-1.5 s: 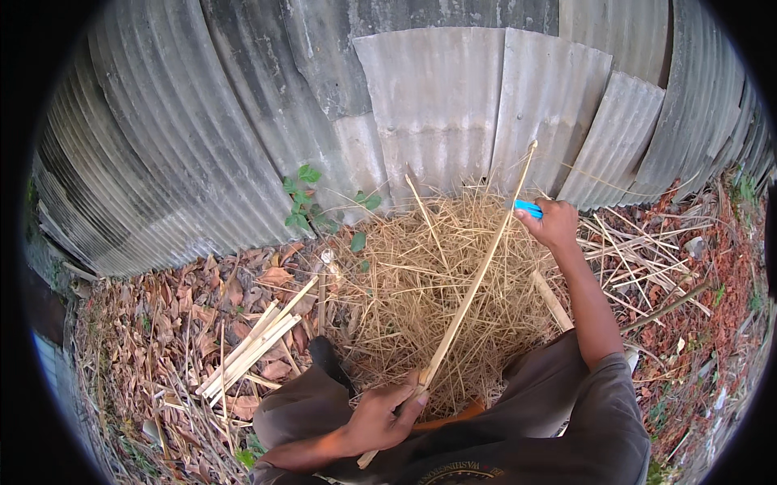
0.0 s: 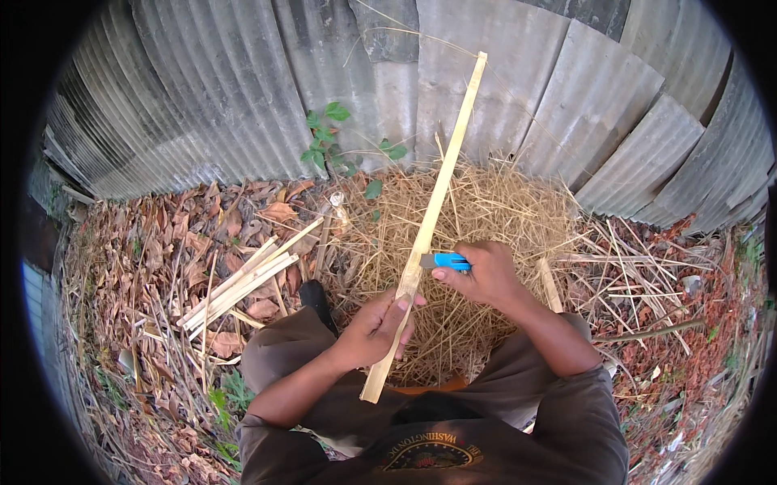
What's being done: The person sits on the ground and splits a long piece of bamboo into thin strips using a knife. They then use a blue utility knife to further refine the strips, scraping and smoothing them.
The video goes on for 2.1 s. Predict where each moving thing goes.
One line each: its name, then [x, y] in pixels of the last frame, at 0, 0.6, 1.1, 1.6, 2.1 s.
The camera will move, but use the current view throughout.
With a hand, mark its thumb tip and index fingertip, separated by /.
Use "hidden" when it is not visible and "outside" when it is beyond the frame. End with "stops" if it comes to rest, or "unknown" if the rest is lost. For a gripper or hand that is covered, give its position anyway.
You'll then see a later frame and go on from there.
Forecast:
long pale bamboo strip: [429, 227] [448, 234] [449, 228] [455, 230] [474, 254]
blue utility knife: [450, 262] [483, 208] [453, 251] [471, 230] [524, 185]
left hand: [407, 302]/[424, 303] [418, 323]/[415, 316] [412, 326]/[410, 316] [416, 325]/[406, 318] [421, 345]/[410, 338]
right hand: [434, 274]/[463, 267] [455, 224]/[491, 231] [438, 260]/[481, 251] [450, 245]/[491, 232] [498, 193]/[525, 202]

